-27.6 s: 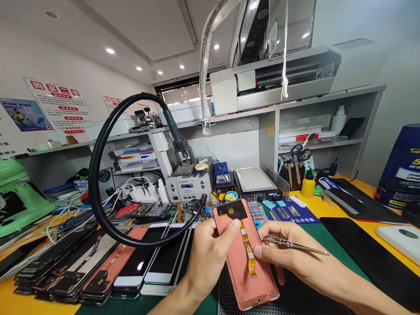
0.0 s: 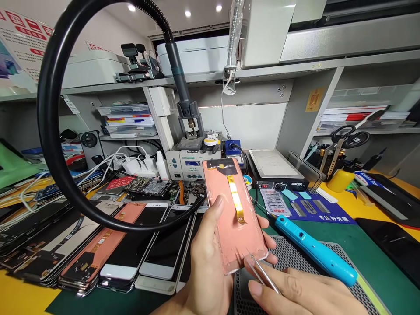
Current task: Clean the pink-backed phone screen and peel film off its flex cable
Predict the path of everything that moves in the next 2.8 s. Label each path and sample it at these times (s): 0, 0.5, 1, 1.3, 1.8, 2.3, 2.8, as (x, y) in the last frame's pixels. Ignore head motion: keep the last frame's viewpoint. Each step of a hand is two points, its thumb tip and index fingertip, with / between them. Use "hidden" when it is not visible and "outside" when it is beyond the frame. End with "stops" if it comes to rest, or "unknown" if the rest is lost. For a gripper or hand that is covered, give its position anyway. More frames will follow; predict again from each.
pink-backed phone screen: (234, 214) (229, 210) (230, 209) (237, 208) (235, 200) (237, 206) (239, 209)
metal tweezers: hidden hidden hidden (341, 274) (366, 262) outside (371, 112)
left hand: (218, 196)/(262, 214) (216, 196)/(257, 215) (214, 195)/(249, 201) (228, 196)/(252, 196) (224, 188)/(256, 196) (232, 191)/(257, 199) (230, 189)/(263, 206)

